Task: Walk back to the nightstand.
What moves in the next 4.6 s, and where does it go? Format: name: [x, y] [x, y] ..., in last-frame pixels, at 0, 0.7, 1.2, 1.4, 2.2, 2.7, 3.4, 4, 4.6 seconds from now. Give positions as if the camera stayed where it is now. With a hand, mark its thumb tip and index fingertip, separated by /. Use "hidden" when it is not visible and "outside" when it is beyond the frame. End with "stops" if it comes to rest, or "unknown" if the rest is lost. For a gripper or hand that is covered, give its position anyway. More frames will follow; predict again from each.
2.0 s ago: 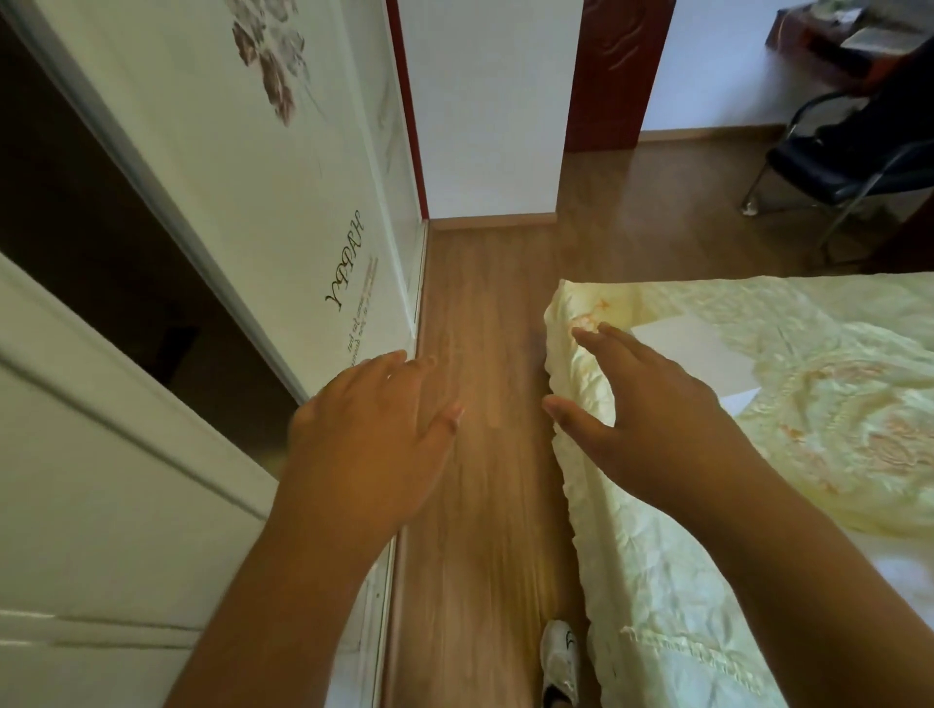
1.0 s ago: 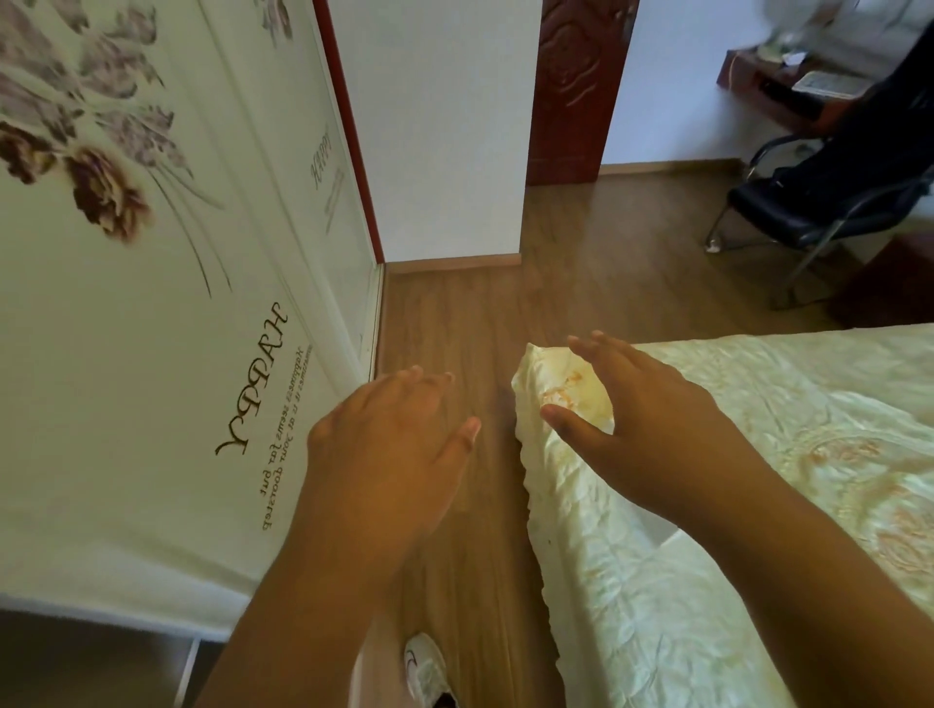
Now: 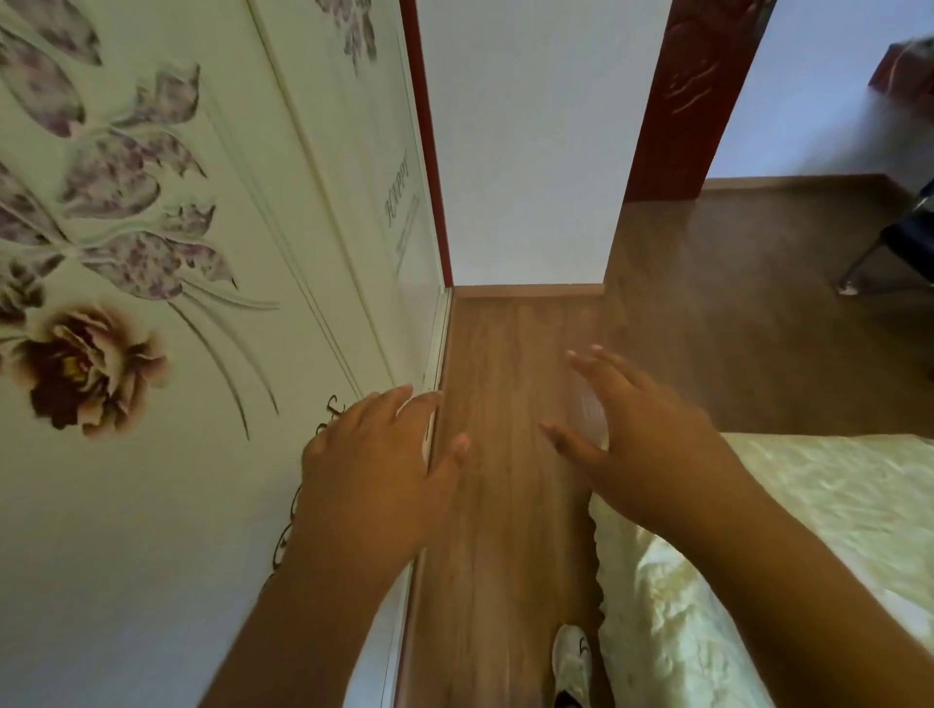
left hand: [464, 423]/[434, 375] [585, 263]/[554, 236] [532, 184]/[517, 168] [517, 165]/[506, 150] [540, 95]/[529, 88] [613, 68]/[603, 65] [709, 42]/[717, 41] [811, 35]/[826, 29] [914, 40]/[932, 37]
right hand: [537, 418]/[566, 341] [636, 247]/[651, 205] [566, 168]/[591, 140] [542, 161]/[568, 139] [579, 96]/[598, 77] [643, 68]/[667, 53] [728, 45]/[768, 32] [833, 40]/[883, 32] outside

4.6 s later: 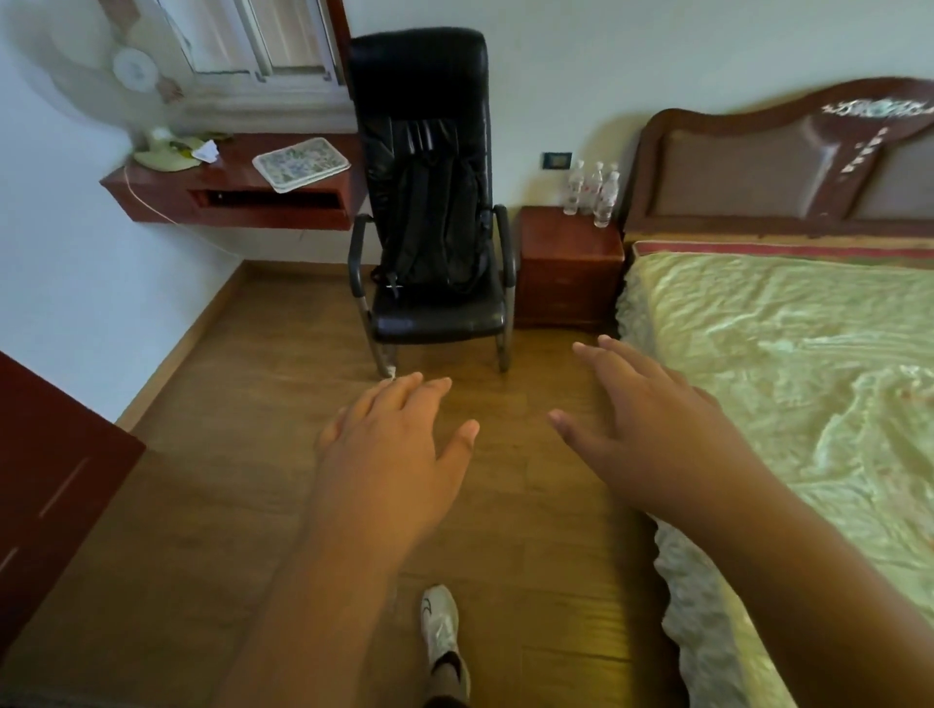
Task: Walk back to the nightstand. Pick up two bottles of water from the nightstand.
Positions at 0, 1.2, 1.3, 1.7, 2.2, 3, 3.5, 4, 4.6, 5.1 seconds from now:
left hand: [476, 414]/[450, 360] [548, 148]/[537, 128] [567, 134]/[553, 114] [605, 131]/[586, 118] [599, 103]/[587, 94] [619, 61]/[607, 58] [633, 52]/[619, 50] [613, 60]/[606, 58] [591, 111]/[585, 108] [583, 162]/[577, 156]
right hand: [546, 405]/[577, 330] [590, 144]/[621, 113] [606, 131]/[634, 101] [643, 122]/[661, 99] [636, 94]/[654, 78] [651, 60]/[662, 51] [660, 49]/[668, 43] [639, 53]/[652, 47] [616, 113]/[630, 107] [610, 160]/[615, 161]

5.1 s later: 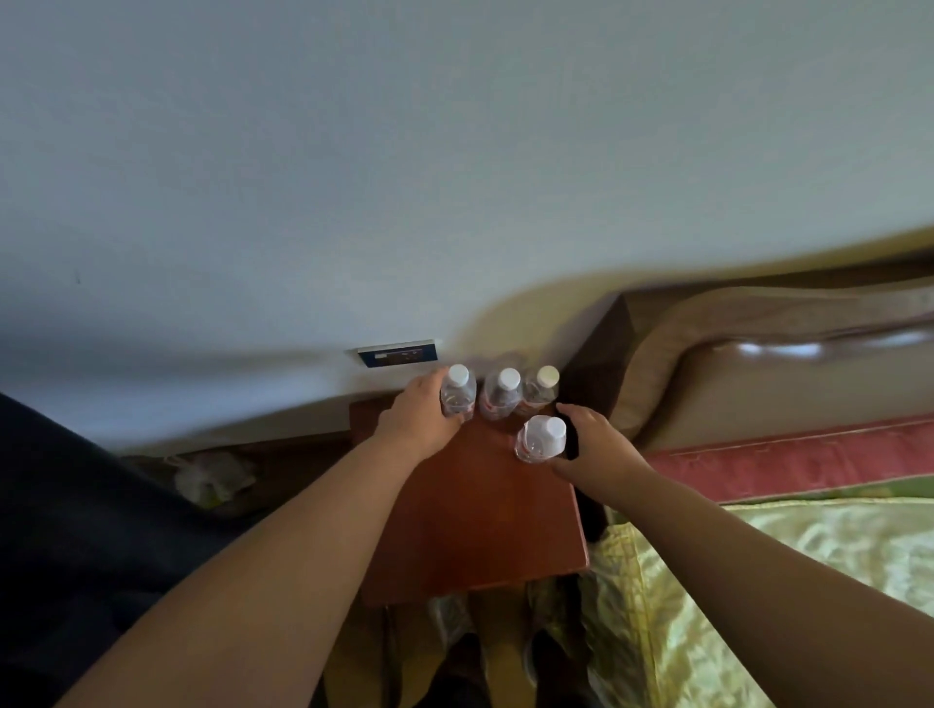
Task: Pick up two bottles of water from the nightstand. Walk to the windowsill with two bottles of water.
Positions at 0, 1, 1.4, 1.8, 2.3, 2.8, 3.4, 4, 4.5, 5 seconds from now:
small clear water bottle with white cap: [458, 393] [465, 404] [467, 343] [486, 239] [443, 331] [83, 622] hidden hidden hidden hidden
small clear water bottle with white cap: [540, 439] [532, 444] [576, 366] [733, 225] [723, 239] [427, 400] outside hidden hidden hidden
left hand: [467, 416]/[450, 368] [472, 420]/[466, 387] [511, 374]/[455, 281] unknown
right hand: [548, 455]/[558, 415] [516, 446]/[519, 426] [567, 401]/[621, 322] unknown

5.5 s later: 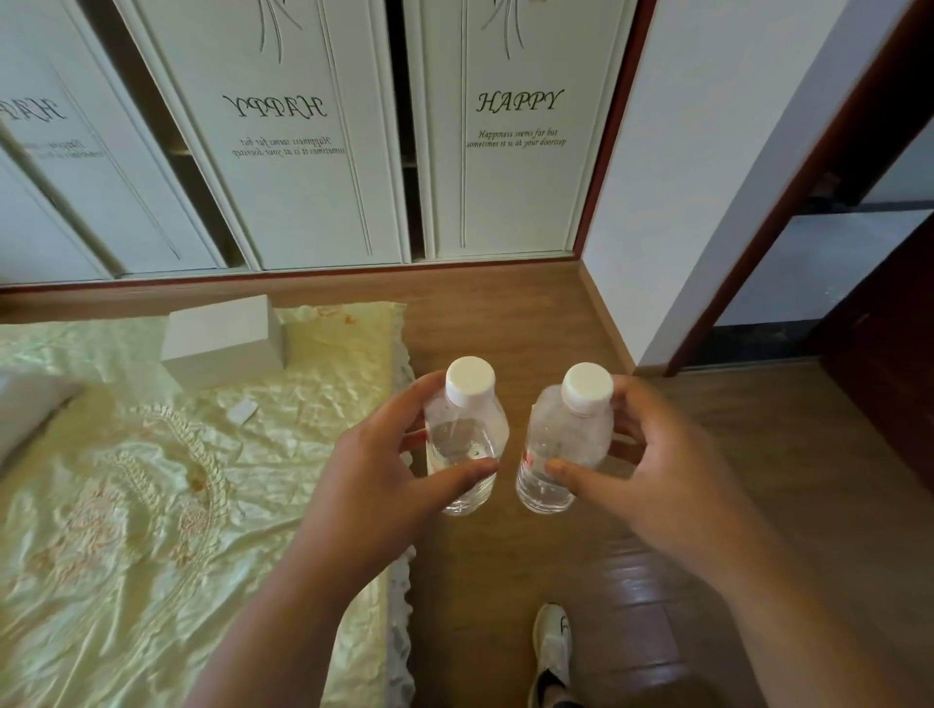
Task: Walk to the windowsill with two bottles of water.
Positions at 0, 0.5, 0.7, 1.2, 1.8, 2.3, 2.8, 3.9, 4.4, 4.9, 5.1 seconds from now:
small clear water bottle with white cap: [466, 435] [577, 271] [585, 246] [511, 205] [450, 127] [472, 83] [486, 77] [385, 45] [335, 24] [344, 28] [335, 31]
small clear water bottle with white cap: [565, 439] [665, 259] [662, 233] [573, 190] [496, 124] [510, 86] [521, 78] [411, 43] [349, 21] [345, 21] [340, 27]
left hand: [498, 480]/[460, 371] [611, 300]/[556, 222] [619, 267]/[560, 204] [535, 216]/[496, 177] [465, 134]/[444, 108] [486, 95]/[465, 65] [501, 84]/[478, 65] [398, 52]/[378, 34] [352, 32]/[320, 8] [358, 33]/[326, 16] [351, 36]/[318, 23]
right hand: [547, 480]/[576, 389] [645, 292]/[675, 218] [646, 264]/[667, 191] [568, 205]/[577, 166] [489, 130]/[505, 109] [505, 95]/[514, 70] [515, 86]/[519, 63] [409, 52]/[412, 30] [355, 28]/[339, 12] [353, 28]/[332, 12] [348, 34]/[328, 19]

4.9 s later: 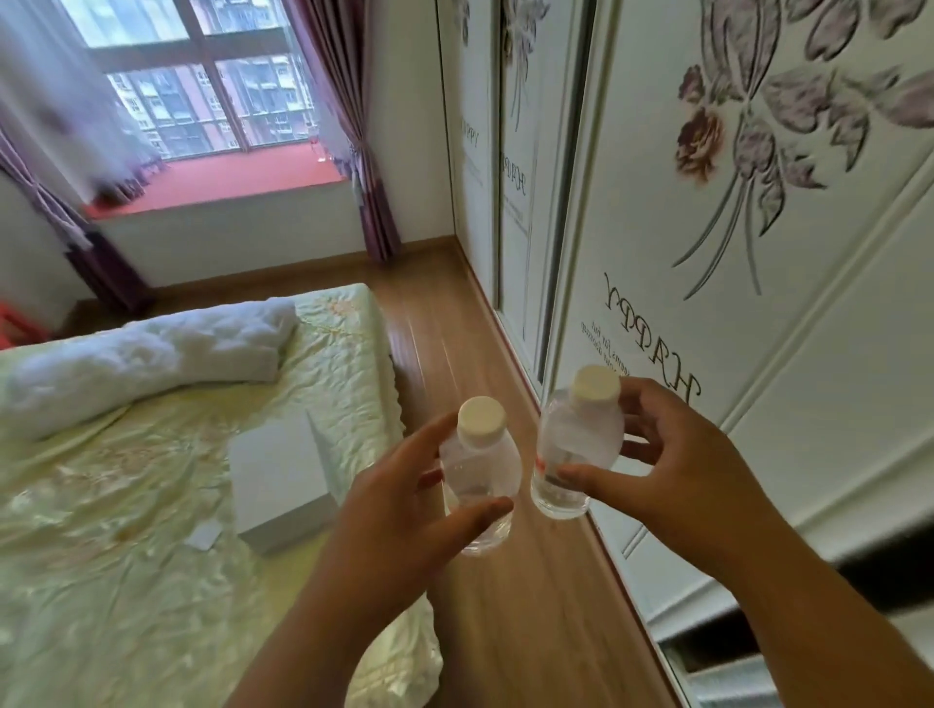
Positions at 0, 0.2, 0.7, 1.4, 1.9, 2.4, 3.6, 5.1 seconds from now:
small clear water bottle with white cap: [480, 474] [495, 444] [472, 309] [359, 241] [390, 165] [390, 157] [354, 91] [315, 78]
small clear water bottle with white cap: [578, 442] [584, 427] [544, 306] [409, 223] [426, 146] [417, 138] [379, 83] [332, 68]
left hand: [516, 521]/[480, 409] [529, 488]/[492, 389] [491, 333]/[470, 273] [379, 254]/[355, 217] [408, 177]/[383, 145] [405, 166]/[384, 142] [367, 103]/[351, 76] [322, 80]/[309, 70]
right hand: [557, 483]/[587, 389] [565, 467]/[591, 384] [527, 330]/[551, 275] [402, 238]/[414, 203] [422, 160]/[426, 132] [413, 149]/[418, 125] [378, 88]/[380, 75] [331, 73]/[332, 62]

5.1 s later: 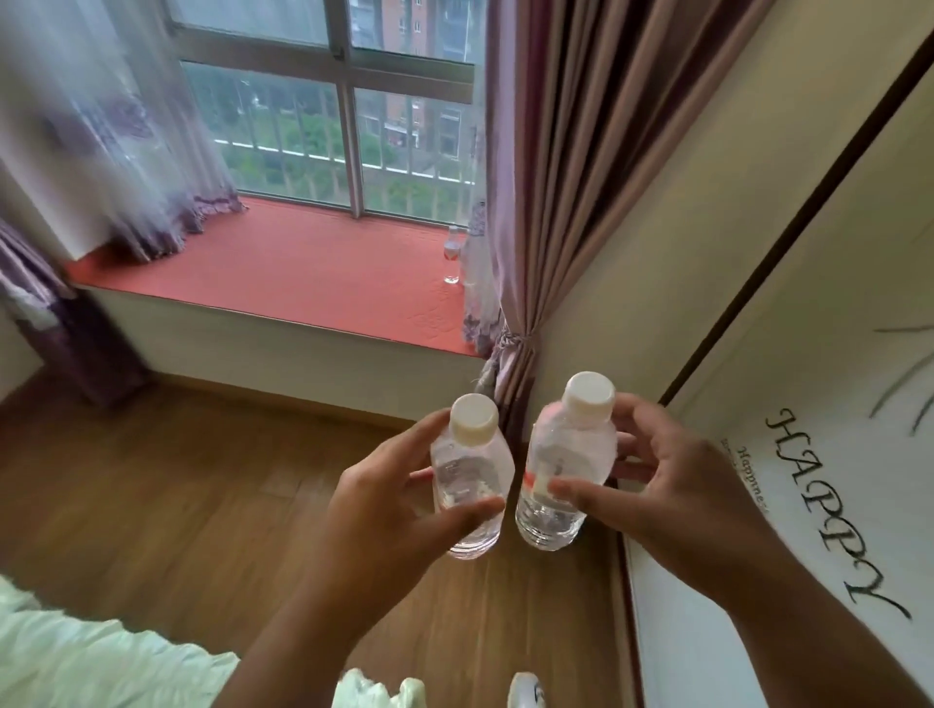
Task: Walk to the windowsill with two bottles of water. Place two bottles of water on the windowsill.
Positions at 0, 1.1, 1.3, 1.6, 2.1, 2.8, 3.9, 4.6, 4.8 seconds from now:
small clear water bottle with white cap: [471, 476] [408, 217] [414, 210] [395, 192] [349, 169] [331, 152] [401, 167] [436, 235] [442, 249]
small clear water bottle with white cap: [568, 461] [459, 216] [463, 203] [444, 185] [384, 166] [367, 153] [431, 168] [460, 242] [462, 252]
left hand: [502, 519]/[465, 411] [430, 233]/[393, 190] [435, 222]/[401, 185] [410, 206]/[388, 168] [358, 184]/[350, 151] [340, 164]/[335, 136] [404, 178]/[404, 157] [437, 238]/[439, 233] [441, 253]/[445, 246]
right hand: [558, 508]/[577, 410] [457, 234]/[453, 194] [460, 217]/[459, 181] [438, 198]/[443, 165] [377, 181]/[389, 150] [359, 160]/[374, 141] [422, 175]/[435, 160] [453, 245]/[465, 236] [457, 255]/[466, 247]

